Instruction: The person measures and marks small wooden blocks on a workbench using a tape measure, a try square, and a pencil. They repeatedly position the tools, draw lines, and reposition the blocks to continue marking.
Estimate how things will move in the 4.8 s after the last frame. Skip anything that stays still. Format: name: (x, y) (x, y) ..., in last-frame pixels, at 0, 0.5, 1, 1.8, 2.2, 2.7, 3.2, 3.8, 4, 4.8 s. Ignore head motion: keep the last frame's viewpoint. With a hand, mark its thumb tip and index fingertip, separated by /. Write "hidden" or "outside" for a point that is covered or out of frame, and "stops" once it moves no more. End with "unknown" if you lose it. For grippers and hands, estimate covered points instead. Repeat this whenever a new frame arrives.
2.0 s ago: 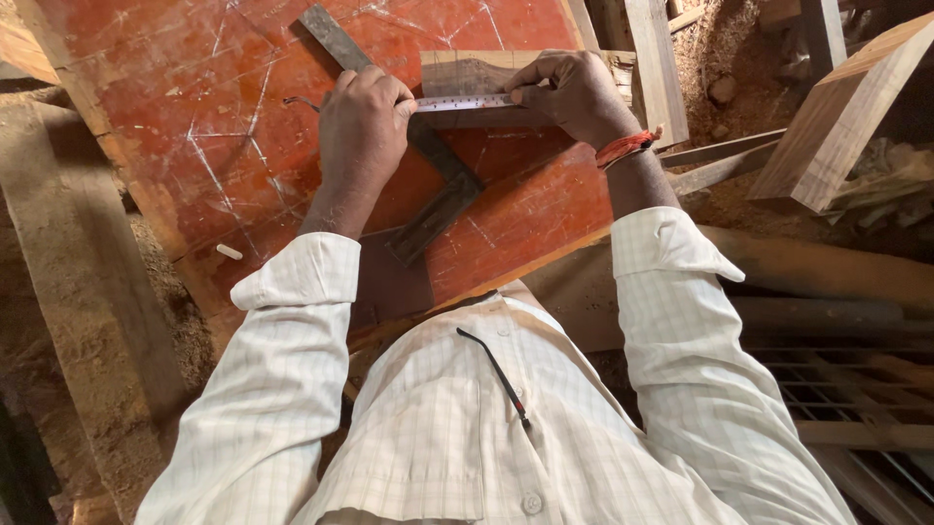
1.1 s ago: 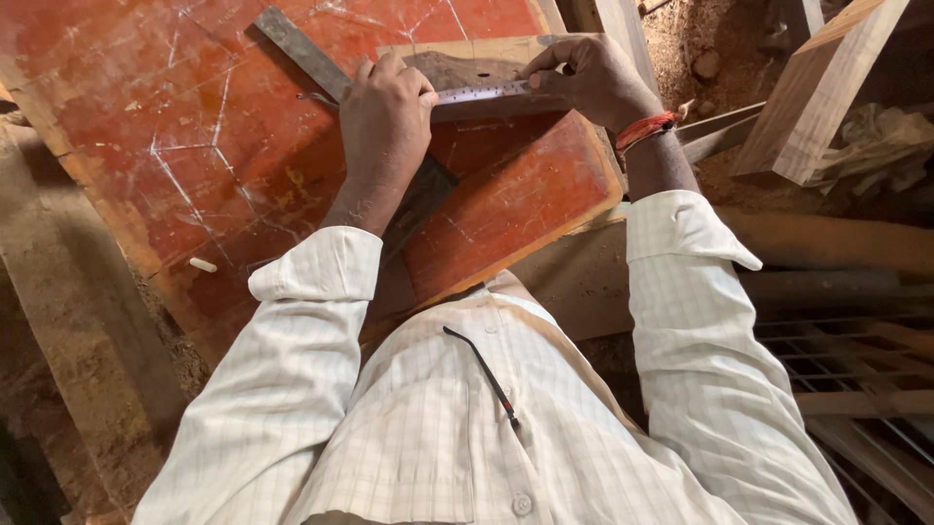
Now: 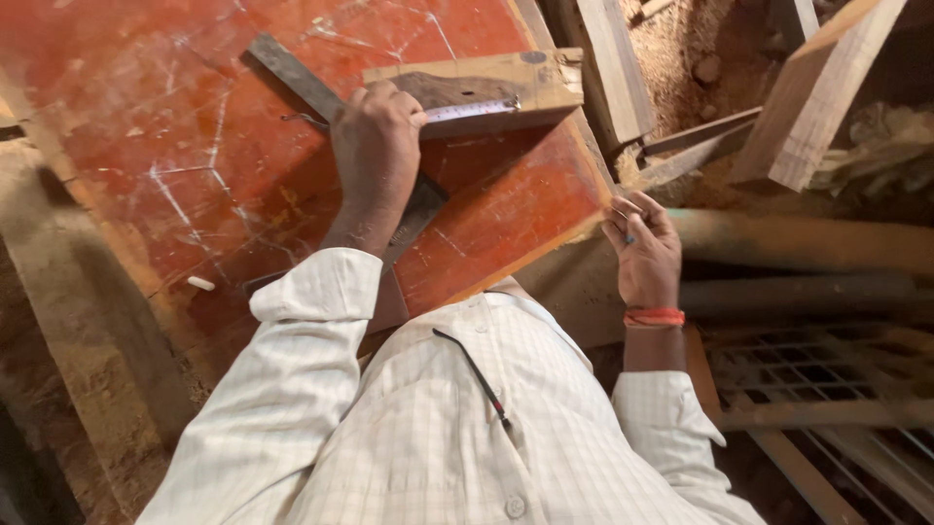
white tape measure: (445, 114) (443, 118) (443, 122) (438, 126) (440, 128) (443, 125) (445, 124) (498, 230) (513, 243) (292, 212)
short blue pencil: (629, 230) (607, 159) (548, 112) (549, 116) (547, 119) (550, 120) (550, 120) hidden hidden hidden
left hand: (424, 114)/(414, 114) (422, 120)/(413, 122) (422, 125)/(413, 127) (419, 127)/(412, 131) (423, 126)/(412, 128) (423, 126)/(415, 128) (422, 127)/(416, 128) (474, 225)/(471, 229) (502, 242)/(506, 237) (415, 228)/(376, 218)
right hand: (632, 215)/(634, 192) (587, 155)/(581, 145) (539, 112)/(537, 105) (536, 118)/(534, 114) (536, 122)/(536, 118) (538, 121)/(536, 117) (537, 122)/(535, 118) (638, 141)/(629, 140) (589, 189)/(580, 177) (583, 159)/(608, 101)

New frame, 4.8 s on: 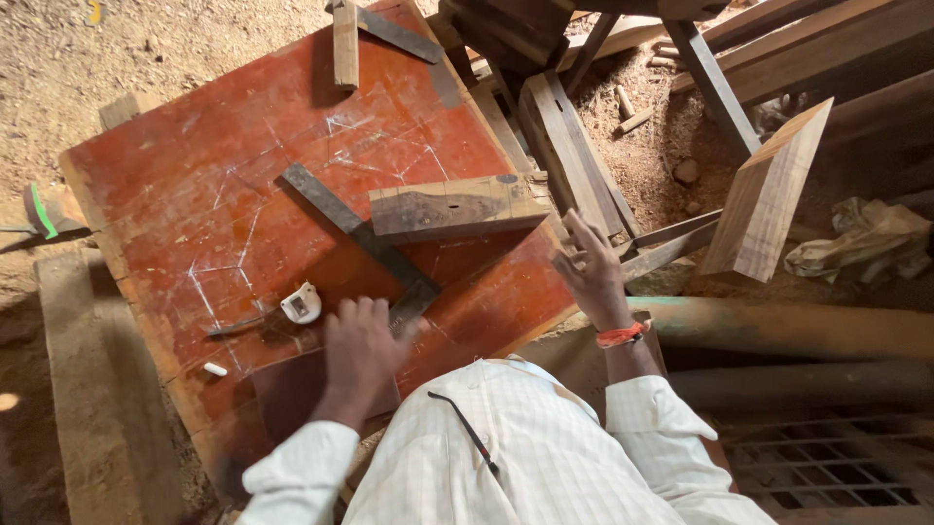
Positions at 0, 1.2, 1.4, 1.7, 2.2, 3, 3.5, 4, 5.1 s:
dark metal try square: (376, 248) (480, 178) (484, 176) (482, 178) (482, 179) (476, 171) (464, 179) (445, 233) (451, 214)
short blue pencil: hidden hidden (535, 247) (516, 236) (509, 239) hidden hidden hidden (502, 223)
two-tone wooden block with a hole: (457, 207) (457, 207) (457, 207) (457, 207) (457, 207) (457, 207) (453, 220) (447, 273) (454, 250)
left hand: (408, 317)/(374, 309) (448, 272)/(488, 226) (451, 273)/(493, 229) (448, 276)/(489, 232) (448, 276)/(488, 232) (446, 274)/(476, 227) (422, 285)/(455, 214) (435, 323)/(438, 273) (452, 321)/(466, 266)
right hand: (552, 256)/(567, 210) (583, 273)/(581, 263) (544, 255)/(539, 238) (520, 241)/(521, 232) (511, 244)/(515, 240) (562, 250)/(552, 246) (511, 246)/(525, 178) (502, 251)/(509, 208) (498, 228)/(497, 215)

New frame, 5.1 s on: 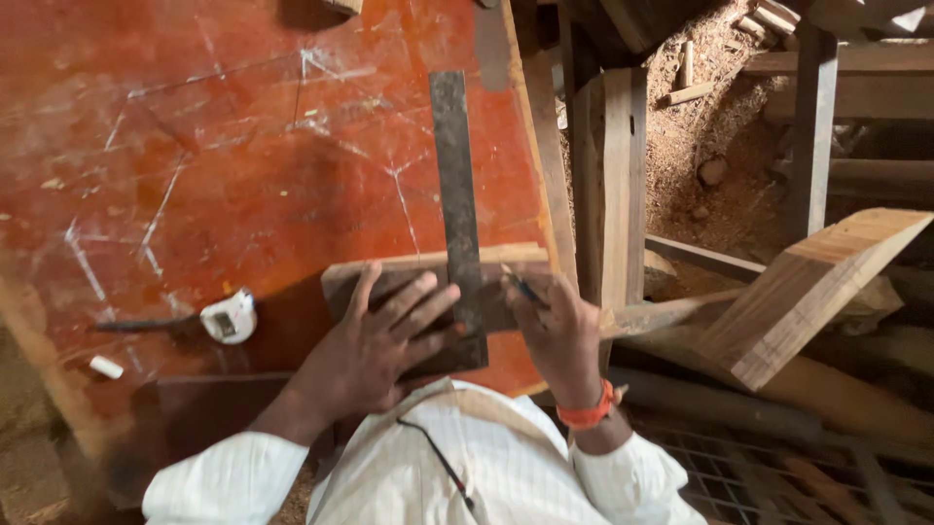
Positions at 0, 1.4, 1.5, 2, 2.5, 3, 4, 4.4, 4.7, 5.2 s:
dark metal try square: (460, 241) (483, 247) (481, 244) (482, 246) (475, 250) (485, 284) (597, 356) (530, 329) stops
two-tone wooden block with a hole: (436, 287) (436, 287) (436, 287) (436, 287) (436, 287) (468, 319) (500, 359) (516, 340) (513, 341) (516, 348)
left hand: (425, 386)/(460, 327) (447, 366)/(485, 335) (449, 370)/(485, 333) (442, 381)/(481, 332) (429, 391)/(479, 339) (436, 401)/(470, 328) (477, 390)/(472, 361) (530, 339)/(537, 290) (534, 340)/(530, 314) (532, 340)/(535, 315)
right hand: (514, 292)/(519, 274) (518, 292)/(525, 285) (519, 291)/(522, 285) (511, 301)/(513, 290) (514, 394)/(513, 381) (501, 363)/(490, 354) (565, 441)/(556, 443) (495, 404)/(483, 407) stops

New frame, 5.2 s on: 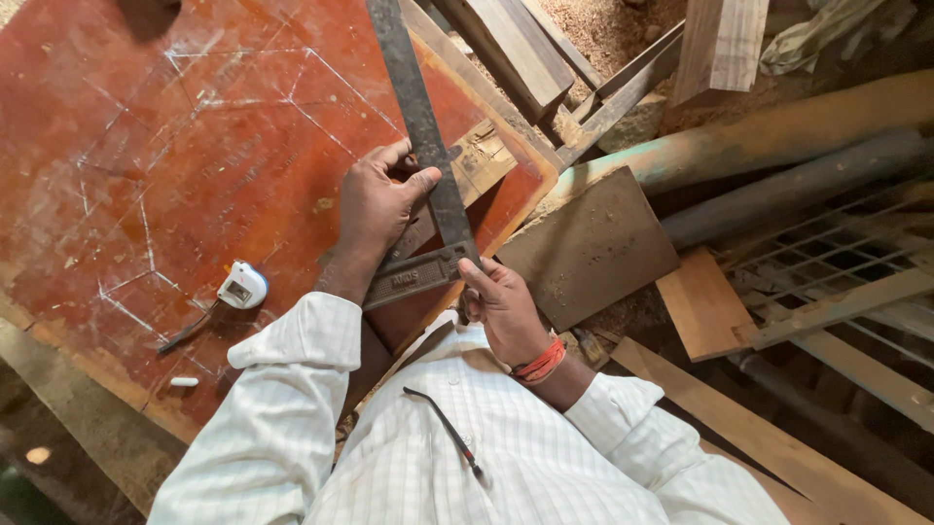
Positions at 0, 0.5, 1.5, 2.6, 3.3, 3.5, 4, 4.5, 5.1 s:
dark metal try square: (433, 163) (434, 162) (429, 161) (432, 160) (400, 147) (348, 171) (178, 189) (292, 115) (309, 166)
two-tone wooden block with a hole: (438, 195) (440, 194) (433, 198) (430, 207) (368, 247) stops
left hand: (436, 173)/(427, 151) (437, 173)/(423, 152) (435, 175)/(417, 148) (434, 174)/(418, 152) (399, 159)/(397, 150) (346, 182)/(349, 176) (163, 190)/(144, 160) (288, 123)/(290, 95) (274, 401)/(263, 390)
right hand: (466, 264)/(457, 270) (469, 263)/(460, 270) (486, 221)/(483, 210) (453, 162)/(459, 160) (534, 241)/(512, 234) (540, 227)/(523, 212) (534, 151)/(515, 138) (554, 139)/(543, 137) (386, 175)/(373, 165)

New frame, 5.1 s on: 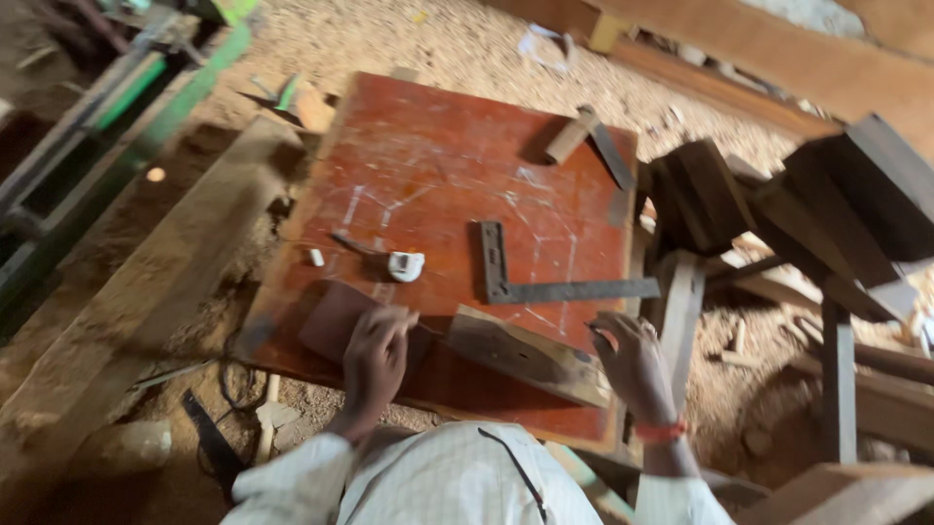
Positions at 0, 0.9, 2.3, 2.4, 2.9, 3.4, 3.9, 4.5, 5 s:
white tape measure: (406, 265) (406, 265) (406, 265) (406, 265) (406, 265) (406, 265) (436, 249) (386, 251) (386, 251)
two-tone wooden block with a hole: (525, 354) (546, 341) (550, 343) (550, 343) (550, 343) (550, 343) (550, 343) (550, 343) (523, 327)
brown leather phone case: (350, 328) (350, 328) (284, 317) (288, 323) (390, 185) (454, 169) (421, 142) stops
left hand: (405, 330)/(414, 319) (330, 426)/(340, 417) (317, 333)/(256, 281) (321, 335)/(257, 280) (397, 239)/(395, 158) (456, 200)/(461, 138) (447, 268)/(440, 265) (502, 440)/(519, 444) (485, 328)/(510, 270)
right hand: (597, 337)/(596, 326) (529, 337)/(543, 314) (544, 379)/(558, 338) (540, 382)/(556, 330) (565, 387)/(584, 361) (559, 513)/(572, 510) (539, 483)/(541, 475) (567, 429)/(567, 415) (560, 406)/(600, 361)

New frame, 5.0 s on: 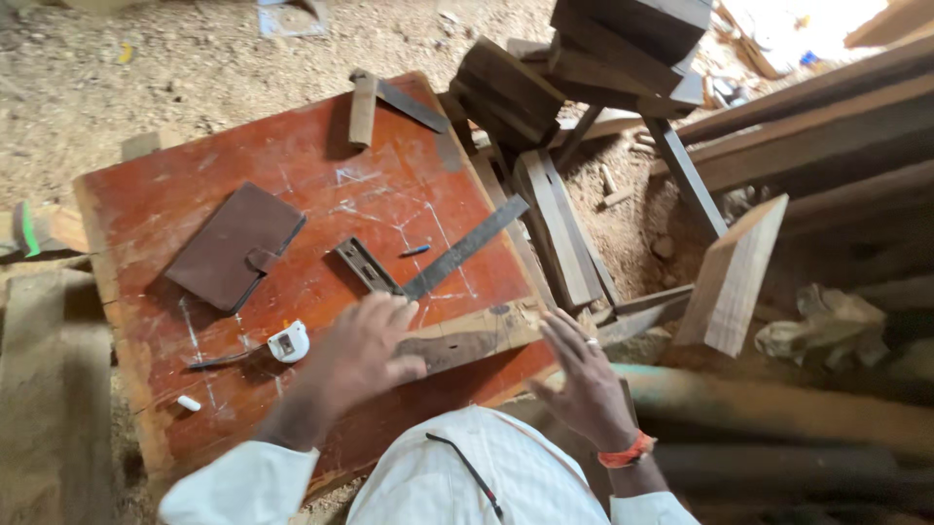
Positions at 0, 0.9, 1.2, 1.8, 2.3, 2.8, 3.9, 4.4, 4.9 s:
two-tone wooden block with a hole: (460, 341) (389, 147) (411, 158) (418, 145) stops
olive-brown wooden block: (508, 90) (508, 90) (508, 90) (508, 90) (508, 90) (508, 90) (547, 154) (423, 339) (327, 353)
left hand: (426, 367)/(416, 300) (389, 190)/(349, 150) (407, 199)/(368, 141) (405, 398)/(402, 381) (412, 360)/(413, 346) (434, 308)/(425, 274) (429, 287)/(394, 253) (427, 350)/(444, 335) (370, 387)/(332, 314)
right hand: (533, 383)/(542, 326) (572, 250)/(603, 211) (556, 291)/(595, 249) (555, 275)/(592, 244) (553, 272)/(596, 241) (567, 214)/(610, 190) (587, 207)/(573, 207) (500, 330)/(437, 352) (480, 352)/(472, 340)

